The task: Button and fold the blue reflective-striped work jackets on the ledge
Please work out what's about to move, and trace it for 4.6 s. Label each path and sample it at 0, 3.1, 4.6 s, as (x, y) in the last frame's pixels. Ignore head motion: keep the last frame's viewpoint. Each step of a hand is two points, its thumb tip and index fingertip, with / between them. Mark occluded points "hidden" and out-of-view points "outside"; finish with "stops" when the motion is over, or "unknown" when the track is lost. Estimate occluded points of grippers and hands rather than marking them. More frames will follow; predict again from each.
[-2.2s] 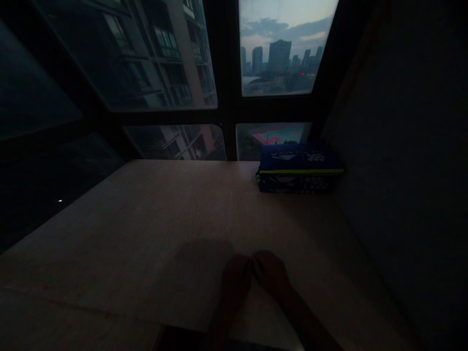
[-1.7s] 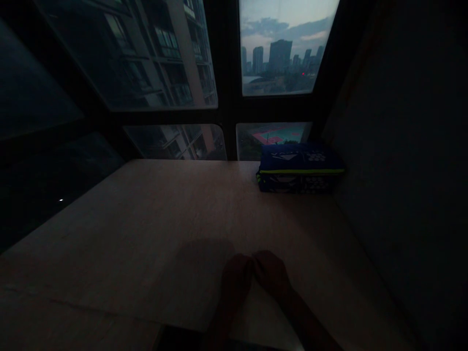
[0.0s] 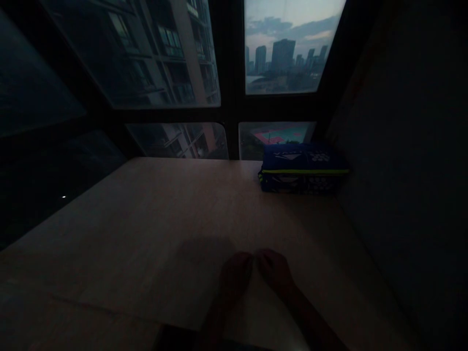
blue work jacket with reflective stripes: (303, 160) (226, 264) (204, 251)
left hand: (249, 259)/(252, 259) (182, 201)/(189, 199) (136, 247)/(133, 243)
right hand: (261, 254)/(257, 258) (251, 211)/(245, 208) (251, 200)/(250, 192)

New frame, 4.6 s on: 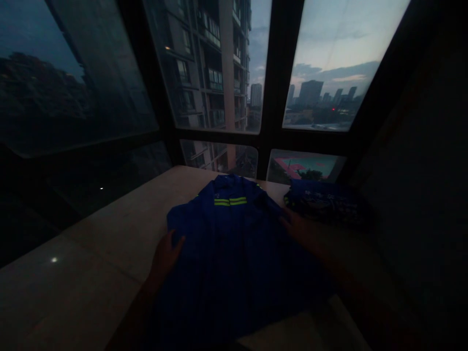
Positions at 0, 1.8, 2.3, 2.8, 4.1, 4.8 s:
left hand: (183, 235)/(179, 231) (156, 270)/(155, 256) unknown
right hand: (282, 217)/(280, 209) (323, 262)/(316, 257) (305, 260)/(300, 255) (304, 242)/(294, 238) (254, 255)/(251, 253) (250, 250)/(246, 248)

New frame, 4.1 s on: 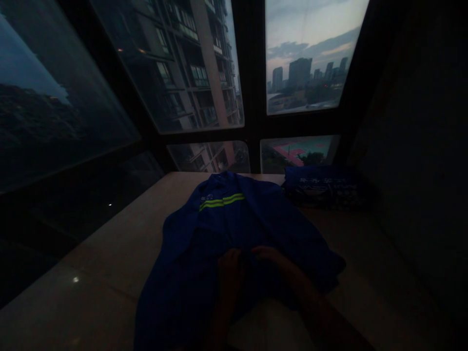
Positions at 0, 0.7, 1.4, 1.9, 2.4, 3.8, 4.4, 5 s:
blue work jacket with reflective stripes: (233, 249) (233, 252) (237, 255) (235, 255) (236, 255) (234, 258) (236, 264) (234, 270)
left hand: (240, 261)/(243, 253) (239, 264)/(246, 262) (230, 272)/(231, 264) (241, 255)/(239, 248) (237, 252)/(242, 250) (235, 236)/(236, 232) (236, 245)/(242, 244) (218, 247)/(223, 237)
right hand: (253, 256)/(250, 254) (249, 250)/(246, 249) (269, 247)/(263, 244) (246, 250)/(243, 248) (246, 251)/(242, 249) (242, 237)/(240, 236) (244, 232)/(242, 233) (248, 233)/(243, 226)

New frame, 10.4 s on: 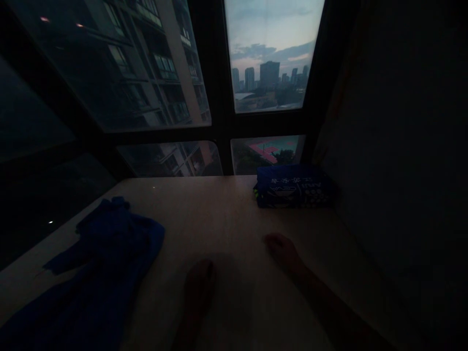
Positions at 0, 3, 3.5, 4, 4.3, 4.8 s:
blue work jacket with reflective stripes: (292, 179) (238, 267) (239, 264) (237, 270) (240, 281) (238, 275)
left hand: (210, 267)/(211, 270) (198, 290)/(198, 277) (196, 289)/(194, 274) unknown

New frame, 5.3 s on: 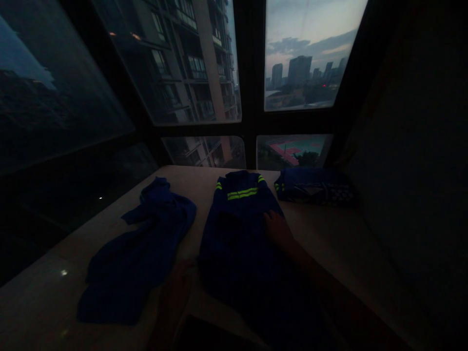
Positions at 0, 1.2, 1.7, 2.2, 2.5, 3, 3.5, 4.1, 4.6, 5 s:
blue work jacket with reflective stripes: (247, 242) (253, 238) (253, 241) (252, 244) (252, 244) (252, 243) (252, 240) (251, 240) (255, 244) (257, 246)
left hand: (186, 273)/(194, 262) (245, 297)/(252, 294) (247, 296)/(252, 296) (243, 330)/(254, 321) (247, 332)/(257, 326) (257, 331)/(257, 320) (255, 311)/(262, 302) (255, 311)/(266, 308) (246, 312)/(259, 294) (263, 289)/(262, 275)
right hand: (261, 228)/(262, 221) (257, 298)/(253, 291) (264, 276)/(256, 273) (264, 293)/(255, 279) outside/(258, 329) (267, 318)/(266, 327) (268, 304)/(266, 312) (268, 287)/(265, 291) (293, 283)/(286, 271) (274, 282)/(268, 280)

